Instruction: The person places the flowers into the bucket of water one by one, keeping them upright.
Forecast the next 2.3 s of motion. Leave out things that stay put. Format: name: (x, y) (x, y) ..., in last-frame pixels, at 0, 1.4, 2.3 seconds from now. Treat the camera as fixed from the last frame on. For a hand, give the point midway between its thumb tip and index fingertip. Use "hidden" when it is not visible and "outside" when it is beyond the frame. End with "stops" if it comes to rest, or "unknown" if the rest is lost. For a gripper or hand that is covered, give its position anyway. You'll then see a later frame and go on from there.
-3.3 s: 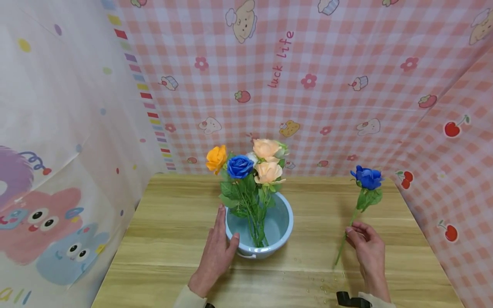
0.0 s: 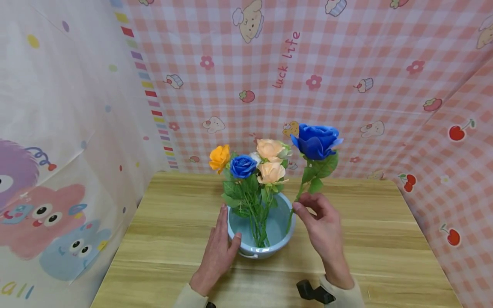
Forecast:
large blue rose with green stem: (312, 168) (270, 193) (269, 191)
right hand: (293, 201) (273, 215) (268, 216)

